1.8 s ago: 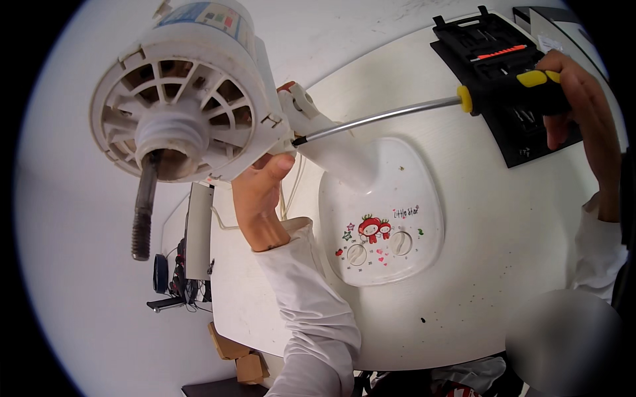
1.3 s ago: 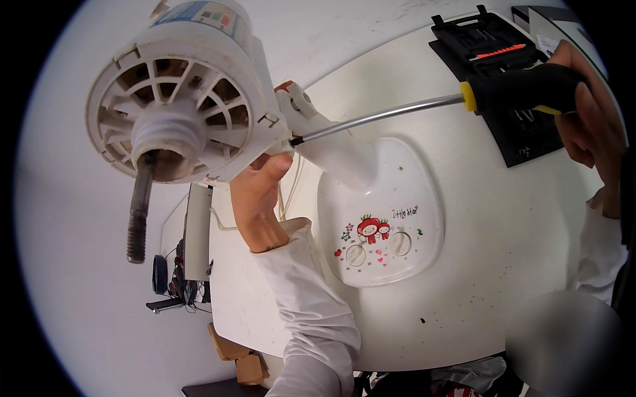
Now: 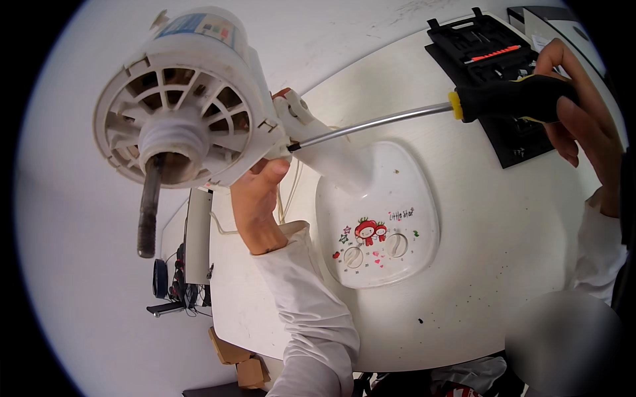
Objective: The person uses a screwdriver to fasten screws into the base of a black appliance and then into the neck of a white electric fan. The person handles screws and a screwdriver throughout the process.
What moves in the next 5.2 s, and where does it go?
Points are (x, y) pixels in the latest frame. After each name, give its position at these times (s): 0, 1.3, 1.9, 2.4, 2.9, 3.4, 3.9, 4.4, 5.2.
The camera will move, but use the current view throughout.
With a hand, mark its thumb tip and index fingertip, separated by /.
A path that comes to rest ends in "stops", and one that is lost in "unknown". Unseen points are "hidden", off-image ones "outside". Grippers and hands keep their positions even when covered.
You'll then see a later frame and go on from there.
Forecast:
black and yellow screwdriver: (449, 106) (447, 106) (457, 119) (451, 106) (456, 110) (474, 95) (547, 29) (574, 89) (528, 102)
small dark screw: (289, 148) (291, 148) (303, 149) (313, 145) (315, 143) hidden hidden hidden hidden
right hand: (557, 83)/(538, 84) (548, 69)/(536, 73) (545, 62)/(533, 99) (534, 92)/(523, 77) (534, 68)/(534, 98) (555, 53)/(542, 72) unknown

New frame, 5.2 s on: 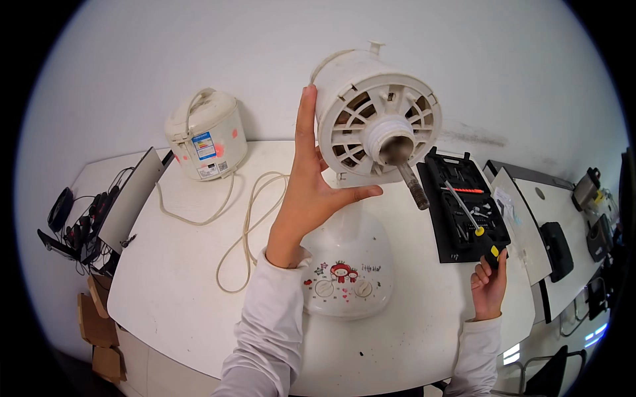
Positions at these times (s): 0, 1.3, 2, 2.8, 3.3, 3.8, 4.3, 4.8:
black and yellow screwdriver: (476, 226) (444, 239) (447, 238) (473, 224) (472, 223) (472, 221) (518, 263) (513, 269)
left hand: (380, 194)/(310, 89) (382, 184)/(358, 98) (387, 186)/(315, 82) (385, 187)/(316, 83) (384, 182)/(317, 78) (372, 182)/(302, 78) (362, 170)/(297, 82) (355, 158)/(291, 85)
right hand: (505, 251)/(492, 255) (486, 253)/(475, 263) (487, 255)/(475, 260) (496, 253)/(484, 271) (495, 252)/(484, 269) (496, 255)/(484, 260) (554, 274)/(544, 267) (551, 270)/(543, 268)

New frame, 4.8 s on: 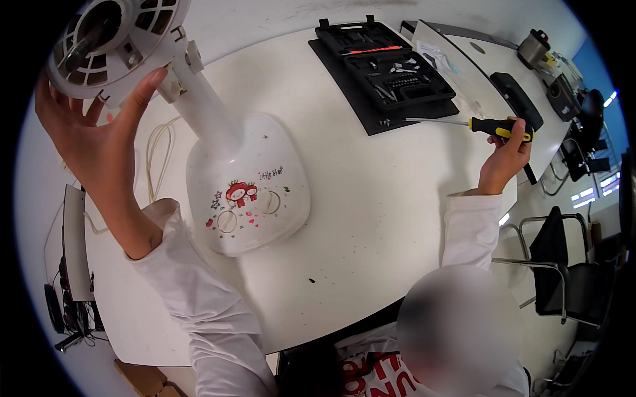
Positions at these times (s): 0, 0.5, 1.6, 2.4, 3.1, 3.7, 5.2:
black and yellow screwdriver: (469, 124) (457, 118) (457, 118) (463, 119) (465, 122) (464, 130) (436, 176)
small dark screw: (389, 121) (389, 121) (391, 119) (401, 115) (411, 117) (416, 116) (417, 119)
right hand: (521, 120)/(510, 119) (510, 113)/(499, 111) (508, 113)/(498, 110) (511, 115)/(504, 113) (503, 117)/(503, 114) (491, 133)/(497, 126) (440, 228)/(436, 209)

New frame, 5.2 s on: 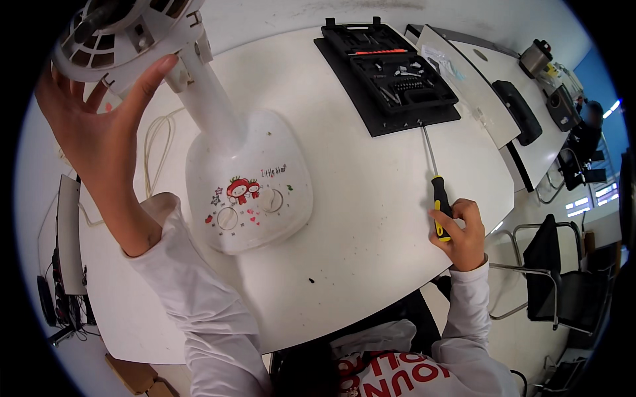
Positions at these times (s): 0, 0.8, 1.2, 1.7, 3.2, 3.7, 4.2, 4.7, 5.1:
black and yellow screwdriver: (437, 181) (441, 191) (440, 195) (456, 201) (456, 209) (447, 223) (451, 239) (436, 250) (422, 257)
small dark screw: (420, 123) (417, 125) (389, 130) (407, 134) (413, 144) (385, 156) (317, 135) (275, 127) (275, 131)
right hand: (439, 232)/(436, 213) (445, 248)/(444, 229) (455, 250)/(465, 232) (474, 252)/(481, 233) (475, 256)/(477, 239) (477, 278)/(480, 252) (484, 320)/(500, 286) (463, 340)/(480, 303) (453, 348)/(465, 314)

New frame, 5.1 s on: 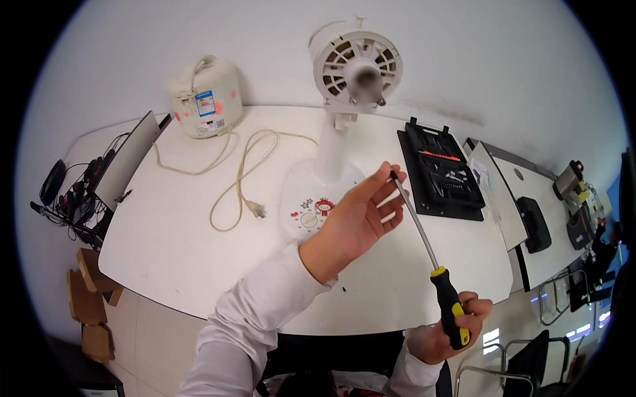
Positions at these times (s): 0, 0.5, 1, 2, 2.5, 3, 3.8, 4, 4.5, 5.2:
black and yellow screwdriver: (435, 266) (419, 251) (443, 243) (447, 221) (447, 220) (450, 223) (431, 188) (431, 187) (417, 181) (411, 177)
small dark screw: (392, 172) (375, 153) (408, 137) (380, 115) (382, 113) (393, 117) (360, 97) (359, 96) (356, 92) (354, 91)
left hand: (383, 166)/(393, 170) (367, 147)/(379, 153) (372, 148)/(366, 140) (345, 104)/(322, 77) (340, 103)/(323, 83) (337, 97)/(333, 83) (339, 97)/(337, 88) stops
right hand: (444, 335)/(454, 320) (419, 314)/(444, 297) (441, 303)/(463, 286) (460, 284)/(486, 264) (458, 283)/(481, 261) (462, 284)/(483, 263) (448, 255)/(477, 236) (449, 257)/(475, 234) (431, 267)/(462, 238) (434, 270)/(475, 232)

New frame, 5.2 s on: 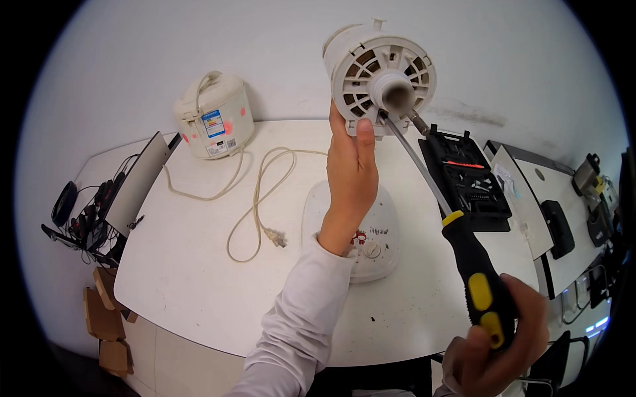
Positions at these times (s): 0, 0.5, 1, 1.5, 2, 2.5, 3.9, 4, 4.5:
black and yellow screwdriver: (452, 218) (449, 221) (462, 209) (463, 209) (454, 217) (451, 216) (457, 213) (457, 214) (446, 219)
left hand: (360, 119)/(353, 104) (361, 121)/(341, 100) (364, 119)/(344, 97) (360, 133)/(308, 60) (375, 141)/(338, 61) (377, 139)/(336, 60) stops
right hand: (476, 328)/(515, 275) (444, 326)/(499, 282) (515, 285)/(512, 284) (523, 296)/(535, 243) (464, 328)/(486, 284) (451, 326)/(478, 281) (493, 304)/(512, 246) (495, 304)/(512, 247) (447, 310)/(488, 270)

